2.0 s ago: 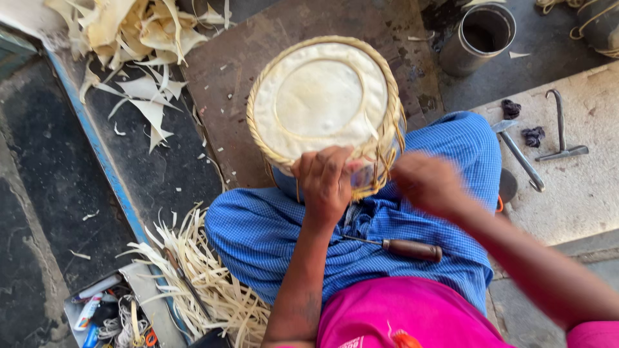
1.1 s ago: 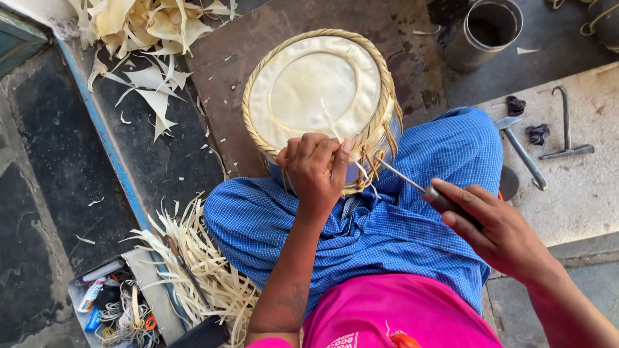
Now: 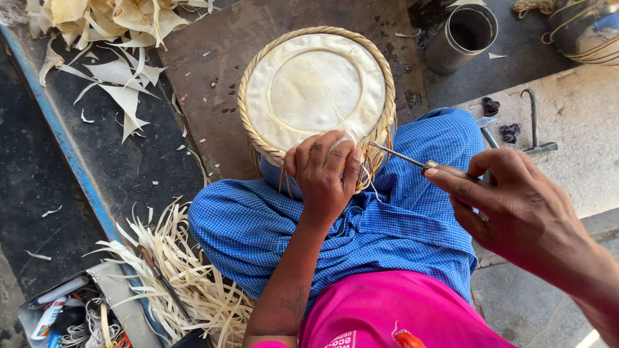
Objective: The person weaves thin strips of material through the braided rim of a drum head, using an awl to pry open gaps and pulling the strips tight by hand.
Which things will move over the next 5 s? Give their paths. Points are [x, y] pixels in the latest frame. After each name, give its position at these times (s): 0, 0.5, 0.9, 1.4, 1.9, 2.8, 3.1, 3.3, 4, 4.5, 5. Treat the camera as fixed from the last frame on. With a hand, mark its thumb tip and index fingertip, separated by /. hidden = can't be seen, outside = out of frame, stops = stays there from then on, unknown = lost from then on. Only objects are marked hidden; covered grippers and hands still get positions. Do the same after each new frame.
drum with white head and braided rim: [317, 102] [316, 103] [308, 106] [308, 101] [312, 99] [309, 110] [315, 109] [323, 111] [332, 109] [331, 113] [326, 117]
awl with dark wooden handle: [432, 169] [430, 165] [430, 168] [426, 163] [403, 167] [357, 165] [352, 165] [359, 165] [391, 192] stops
thin pale lacing strip: [346, 137] [352, 135] [349, 143] [338, 135] [328, 128] [316, 137] [309, 145] [333, 155] [369, 171] [359, 166] [372, 162]
left hand: [359, 151]/[352, 147] [362, 152]/[354, 145] [352, 147]/[348, 147] [348, 143]/[342, 144] [343, 141]/[338, 140] [325, 143]/[318, 147] [316, 151]/[307, 158] [335, 151]/[324, 152] [364, 163]/[368, 148] [355, 173]/[357, 160] [358, 164]/[350, 165]
right hand: [456, 203]/[431, 178] [453, 202]/[425, 173] [439, 196]/[419, 170] [439, 190]/[430, 157] [410, 198]/[393, 155] [367, 198]/[356, 154] [370, 190]/[358, 164] [367, 194]/[365, 162] [379, 182]/[373, 175] [375, 167]/[370, 157] [386, 158]/[384, 142]

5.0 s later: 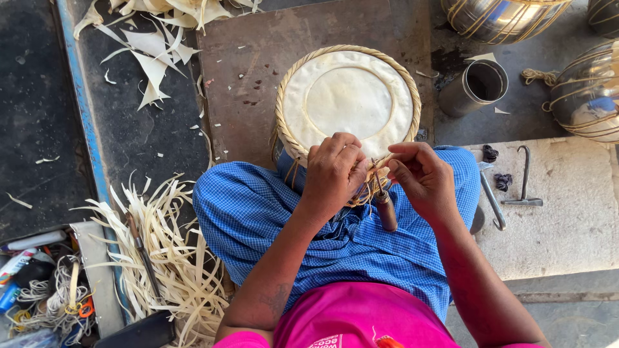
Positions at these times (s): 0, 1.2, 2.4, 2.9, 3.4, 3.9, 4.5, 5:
awl with dark wooden handle: [384, 200] [382, 206] [374, 195] [448, 176] [506, 102] [465, 105] [381, 111] [325, 110]
thin pale lacing strip: [379, 164] [367, 192] [360, 183] [361, 185] [354, 173] [348, 176] stops
left hand: [366, 163]/[359, 162] [374, 176]/[369, 153] [356, 170]/[361, 145] [358, 180]/[363, 161] [353, 175]/[355, 156] [343, 154]/[341, 141] [340, 158]/[340, 144] [338, 153]/[337, 137]
right hand: [391, 164]/[392, 150] [378, 213]/[374, 195] [363, 191]/[369, 186] [449, 182]/[439, 166] [511, 113]/[525, 98] [494, 127]/[514, 105] [382, 130]/[380, 121] [325, 77]/[318, 88]

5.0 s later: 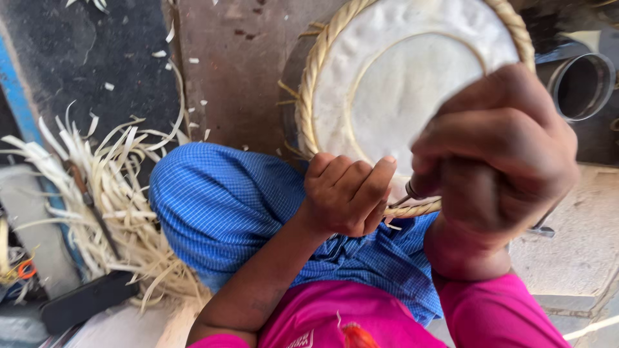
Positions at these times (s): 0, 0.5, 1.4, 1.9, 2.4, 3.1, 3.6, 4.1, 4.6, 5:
drum with white head and braided rim: [411, 102] [399, 91] [404, 79] stops
awl with dark wooden handle: [418, 186] [427, 196] [442, 139] stops
thin pale lacing strip: [390, 221] [391, 227] [382, 204] [376, 208] [371, 208] [378, 191] [366, 187] [368, 205] [375, 210] [374, 206]
left hand: [386, 185]/[389, 158] [383, 177]/[391, 156] [385, 213]/[375, 217] [385, 214]/[369, 214] [380, 210]/[367, 212] [382, 202]/[366, 205] [370, 192]/[359, 191] [378, 203]/[365, 201] [388, 206]/[373, 209] [387, 204]/[369, 199]
right hand: [440, 119]/[417, 139] [484, 124]/[474, 149] [360, 238]/[358, 239] [397, 231]/[399, 221] [481, 211]/[483, 205] [440, 199]/[449, 193] [616, 196]/outside [476, 173]/[578, 129] [444, 161]/[512, 104] [443, 156]/[510, 99]

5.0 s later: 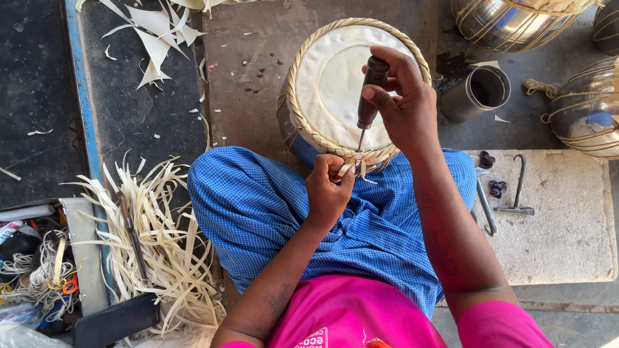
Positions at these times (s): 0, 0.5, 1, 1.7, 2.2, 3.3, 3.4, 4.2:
drum with white head and braided rim: [354, 95] [354, 95] [354, 95] [354, 95] [359, 94] [348, 95] [353, 93] [363, 80]
awl with dark wooden handle: [368, 102] [373, 102] [373, 103] [375, 104] [380, 107] [373, 225] stops
thin pale lacing strip: [345, 169] [347, 166] [349, 168] [349, 165] [357, 162] [349, 156] [351, 137] [362, 148]
left hand: [354, 167]/[341, 164] [359, 164]/[345, 159] [357, 174]/[345, 161] [355, 165]/[345, 159] [358, 165]/[373, 150] [352, 170]/[341, 140] [351, 168]/[341, 139] [361, 157]/[354, 150]
right hand: [360, 90]/[378, 51] [386, 93]/[387, 52] [386, 94]/[387, 53] [390, 96]/[392, 57] [401, 97]/[402, 57] [374, 166]/[374, 150] [368, 156]/[368, 142] [368, 144]/[371, 143]

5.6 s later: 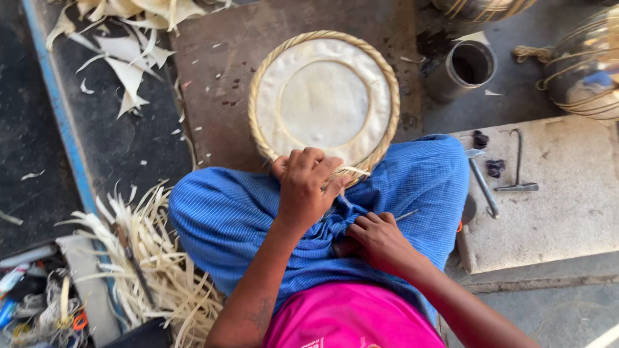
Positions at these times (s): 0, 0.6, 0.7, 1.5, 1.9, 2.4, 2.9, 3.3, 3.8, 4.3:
drum with white head and braided rim: [324, 108] [324, 107] [325, 106] [314, 103] [313, 105] [314, 90] [319, 111] [321, 116] [317, 118] [316, 116]
awl with dark wooden handle: [366, 236] [495, 61] [492, 60] [357, 117] [298, 106] [311, 128] [319, 143] [329, 138] [345, 124] [345, 124]
thin pale lacing strip: [350, 171] [342, 170] [337, 172] [331, 157] [333, 155] [330, 173] [326, 192] [328, 197] [323, 198] [330, 188]
left hand: [346, 177]/[337, 163] [339, 166]/[334, 161] [337, 165]/[332, 162] [329, 161]/[326, 155] [328, 163]/[325, 154] [321, 159]/[316, 153] [322, 156]/[319, 156] [322, 155]/[319, 155] [308, 185]/[305, 181] [336, 199]/[326, 200]
right hand: [353, 249]/[346, 235] [479, 65]/[502, 50] [478, 66]/[496, 52] [381, 97]/[396, 76] [324, 105]/[333, 108] [289, 120]/[291, 131] [314, 87]/[317, 98] [319, 83]/[322, 105] [352, 191]/[355, 186] [342, 203]/[343, 197]

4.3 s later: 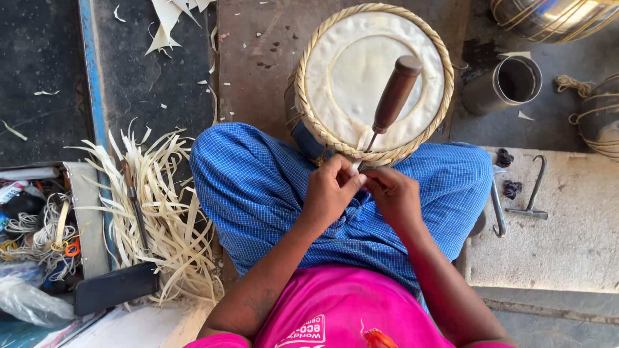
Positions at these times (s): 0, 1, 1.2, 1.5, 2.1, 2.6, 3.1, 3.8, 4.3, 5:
awl with dark wooden handle: [393, 101] [381, 104] [379, 103] [377, 102] [378, 102] [380, 101] [381, 100] [386, 84] [568, 38] [377, 216]
thin pale lacing strip: [357, 165] [347, 166] [348, 166] [349, 166] [351, 163] [352, 160] [352, 162] [346, 158] [358, 160] [366, 143]
left hand: [362, 176]/[351, 176] [349, 166]/[341, 158] [350, 168]/[342, 158] [352, 168]/[343, 161] [357, 163]/[345, 155] [365, 179]/[352, 156] [358, 170]/[350, 152] [365, 163]/[372, 156] [362, 169]/[374, 165] [368, 159]/[360, 146]
right hand: [365, 183]/[366, 178] [383, 62]/[389, 52] [377, 59]/[383, 51] [377, 57]/[381, 50] [377, 58]/[382, 48] [382, 59]/[389, 48] [381, 60]/[389, 50] [372, 74]/[397, 38] outside [368, 161]/[374, 143]

